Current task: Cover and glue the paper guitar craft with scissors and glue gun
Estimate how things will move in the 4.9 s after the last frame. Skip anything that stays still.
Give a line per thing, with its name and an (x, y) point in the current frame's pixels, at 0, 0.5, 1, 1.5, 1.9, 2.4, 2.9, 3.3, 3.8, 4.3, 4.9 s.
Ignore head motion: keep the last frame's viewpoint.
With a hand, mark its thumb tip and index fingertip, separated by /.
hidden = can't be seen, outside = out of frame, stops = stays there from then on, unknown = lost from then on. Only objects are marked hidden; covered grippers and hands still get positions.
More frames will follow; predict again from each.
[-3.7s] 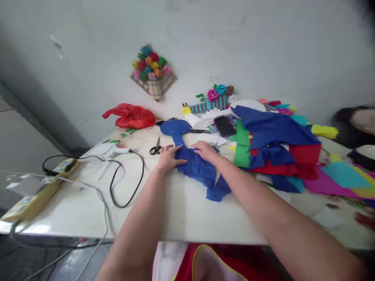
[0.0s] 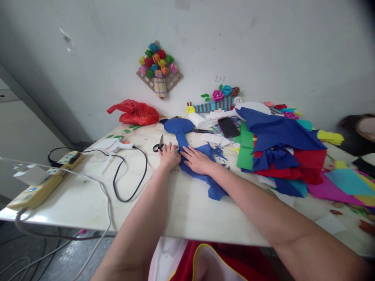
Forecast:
blue crepe paper scrap: (202, 176) (202, 177) (204, 173) (204, 170) stops
white hot glue gun: (119, 146) (119, 146) (119, 146) (119, 146) (119, 146) (119, 146) (119, 146) (119, 146) (115, 148) (119, 126) (184, 108)
left hand: (179, 154)/(177, 147) (194, 152)/(188, 145) (189, 156)/(187, 146) (189, 159)/(188, 148) (188, 151)/(187, 144) (188, 151)/(187, 143) (147, 138)/(144, 136) (133, 145)/(124, 145) (136, 143)/(132, 146) (127, 130)/(125, 130) (178, 123)/(178, 122)
right hand: (184, 161)/(181, 152) (185, 162)/(178, 153) (190, 156)/(185, 144) (195, 152)/(191, 140) (195, 150)/(190, 141) (195, 136)/(198, 150) (191, 129)/(195, 142) (180, 137)/(191, 146) (174, 146)/(186, 148) (177, 136)/(183, 146) (191, 125)/(185, 136)

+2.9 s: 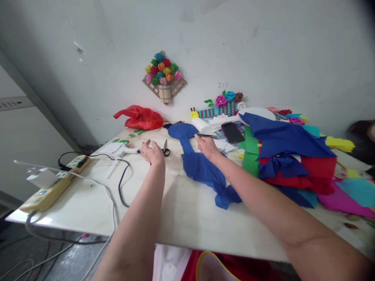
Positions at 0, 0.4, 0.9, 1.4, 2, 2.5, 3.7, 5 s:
white hot glue gun: (125, 150) (125, 150) (122, 152) (126, 131) (191, 116) (222, 106) (205, 134) (208, 139)
left hand: (152, 143)/(149, 141) (139, 149)/(130, 149) (141, 147)/(137, 150) (133, 136)/(131, 135) (183, 130)/(183, 128) (197, 141)/(194, 143) (190, 156)/(184, 157) (193, 162)/(193, 165)
right hand: (195, 135)/(200, 148) (185, 142)/(195, 152) (179, 152)/(190, 154) (181, 142)/(188, 151) (196, 131)/(190, 141) (212, 120)/(207, 119) (198, 144)/(198, 143) (204, 151)/(204, 149)

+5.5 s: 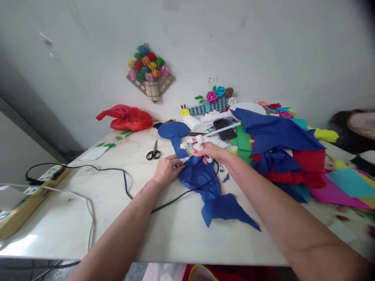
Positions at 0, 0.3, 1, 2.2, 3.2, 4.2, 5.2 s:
right hand: (194, 156)/(196, 154) (199, 157)/(199, 155) (203, 159)/(201, 155) (189, 159)/(194, 156) (191, 156)/(196, 154) stops

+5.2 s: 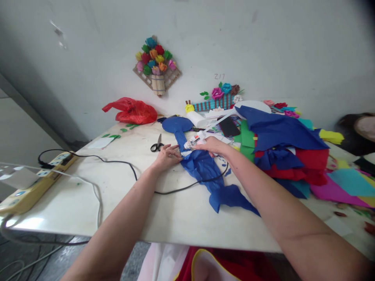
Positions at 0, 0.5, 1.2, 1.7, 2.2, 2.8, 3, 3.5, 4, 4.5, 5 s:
white hot glue gun: (197, 140) (197, 140) (199, 138) (201, 137) (199, 138) (200, 138) (200, 138) (200, 138) (203, 137) stops
right hand: (192, 148)/(197, 146) (192, 148)/(198, 148) (194, 144)/(200, 146) (196, 144)/(204, 147) (194, 145)/(202, 147) (195, 144)/(203, 147) (195, 143)/(203, 146) (194, 143)/(199, 145) (197, 142)/(203, 144) (197, 143)/(206, 147) (198, 142)/(208, 146)

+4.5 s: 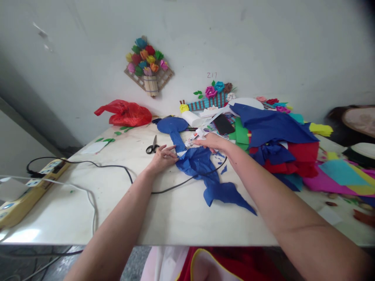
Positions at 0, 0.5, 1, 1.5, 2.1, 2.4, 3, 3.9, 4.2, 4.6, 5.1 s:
white hot glue gun: (197, 137) (199, 136) (198, 137) (199, 136) (197, 136) (194, 138) (190, 140) (189, 139) (188, 140) (191, 138) (193, 138)
right hand: (191, 142)/(201, 146) (193, 142)/(203, 145) (192, 142)/(200, 145) (193, 142)/(203, 146) (191, 142)/(201, 146) (189, 143)/(196, 146) (185, 145)/(194, 149) (183, 146)/(191, 148) (183, 147)/(190, 148) (185, 143)/(192, 146) (187, 142)/(197, 147)

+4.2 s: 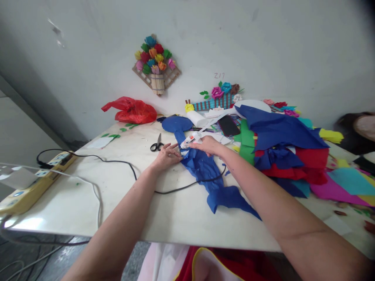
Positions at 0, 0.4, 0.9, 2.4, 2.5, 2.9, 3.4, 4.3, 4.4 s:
white hot glue gun: (193, 140) (196, 138) (198, 138) (205, 130) (203, 133) (202, 134) (201, 136) stops
left hand: (183, 159)/(179, 159) (183, 160)/(179, 159) (183, 159)/(179, 159) (179, 152)/(177, 153) (178, 151)/(176, 152) (175, 152)/(173, 153) unknown
right hand: (188, 146)/(195, 148) (190, 143)/(197, 146) (192, 142)/(201, 147) (200, 142)/(200, 139) (199, 144)/(199, 142) (199, 146)/(198, 144) stops

